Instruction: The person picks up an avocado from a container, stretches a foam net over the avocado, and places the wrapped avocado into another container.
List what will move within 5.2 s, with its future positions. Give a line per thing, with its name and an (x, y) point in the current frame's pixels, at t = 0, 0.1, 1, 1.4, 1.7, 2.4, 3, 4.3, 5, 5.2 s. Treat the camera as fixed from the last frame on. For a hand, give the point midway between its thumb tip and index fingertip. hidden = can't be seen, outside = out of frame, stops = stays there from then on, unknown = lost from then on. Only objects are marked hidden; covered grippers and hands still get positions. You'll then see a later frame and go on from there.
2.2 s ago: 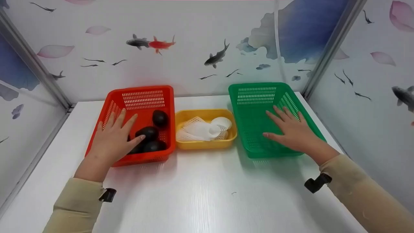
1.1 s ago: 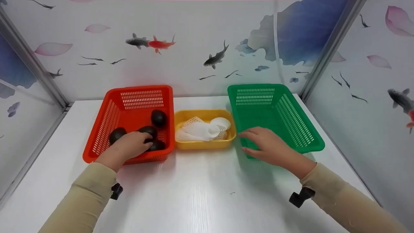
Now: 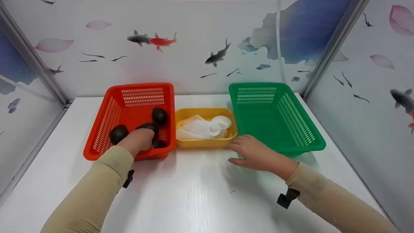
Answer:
dark avocado: (157, 144) (157, 144) (162, 128) (174, 129) (187, 137) (198, 150) (201, 157) (200, 160) stops
left hand: (157, 146) (158, 146) (165, 131) (177, 133) (190, 140) (202, 154) (203, 156) (200, 158) (204, 152) (205, 149)
right hand: (229, 156) (229, 155) (217, 146) (217, 144) (214, 143) (212, 152) (213, 158) (214, 161) (218, 146) (218, 140)

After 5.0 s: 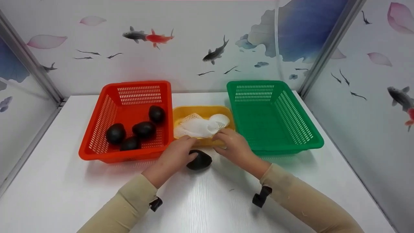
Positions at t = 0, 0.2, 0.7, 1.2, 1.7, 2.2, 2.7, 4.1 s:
white foam net sleeve: (202, 127) (202, 127) (200, 127) (202, 126) (204, 123) (204, 128) (204, 127) (208, 146)
left hand: (202, 151) (203, 148) (202, 142) (196, 135) (191, 130) (196, 129) (196, 133) (214, 148)
right hand: (216, 145) (216, 139) (214, 134) (218, 130) (225, 124) (226, 126) (227, 124) (215, 146)

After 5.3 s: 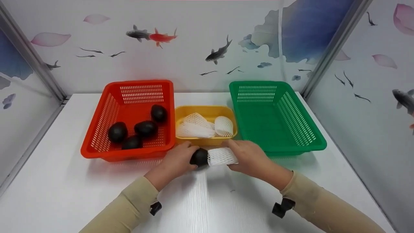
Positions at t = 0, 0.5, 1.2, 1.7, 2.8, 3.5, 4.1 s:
dark avocado: (200, 157) (202, 158) (203, 154) (199, 150) (204, 152) (209, 153) (212, 155)
white foam net sleeve: (222, 157) (221, 155) (229, 149) (234, 149) (222, 151) (222, 153) (221, 156)
left hand: (202, 159) (206, 159) (207, 155) (203, 152) (210, 152) (214, 154) (217, 158)
right hand: (229, 156) (228, 155) (234, 149) (238, 150) (225, 151) (221, 153) (218, 155)

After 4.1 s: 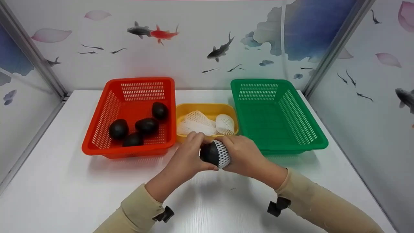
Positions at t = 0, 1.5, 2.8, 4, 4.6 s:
left hand: (218, 156) (210, 152) (207, 153) (214, 153) (208, 148)

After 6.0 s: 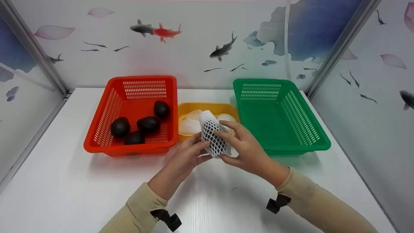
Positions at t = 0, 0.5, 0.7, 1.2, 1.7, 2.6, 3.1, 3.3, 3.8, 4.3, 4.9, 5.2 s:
dark avocado: (214, 137) (215, 132) (218, 131) (221, 131) (230, 129) (260, 115) (266, 113) (266, 113) (265, 108) (261, 106) (253, 108) (252, 108)
white foam net sleeve: (213, 134) (212, 129) (216, 127) (220, 127) (229, 127) (259, 115) (266, 113) (266, 111) (264, 104) (259, 102) (251, 102) (251, 102)
left hand: (212, 137) (207, 133) (207, 132) (213, 134) (224, 135) (263, 152) stops
right hand: (219, 145) (225, 140) (226, 138) (226, 134) (232, 130) (263, 110) (268, 106) (267, 105) (265, 102) (262, 101) (255, 104) (253, 105)

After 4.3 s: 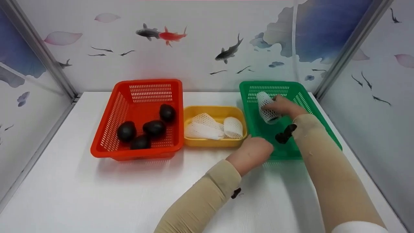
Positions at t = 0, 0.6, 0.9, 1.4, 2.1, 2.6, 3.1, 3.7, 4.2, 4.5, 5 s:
dark avocado: (268, 110) (259, 111) stops
white foam net sleeve: (267, 108) (259, 108) (258, 107) (257, 108) (260, 114) stops
left hand: (269, 155) (269, 155) (270, 155) (270, 155) (272, 156) (260, 149) (229, 138) (191, 132) (166, 135) (158, 138) (151, 144)
right hand: (269, 104) (261, 107) (260, 108) (260, 107) (262, 102) (256, 104) (244, 108) (211, 121) (187, 138) (182, 147) (180, 151)

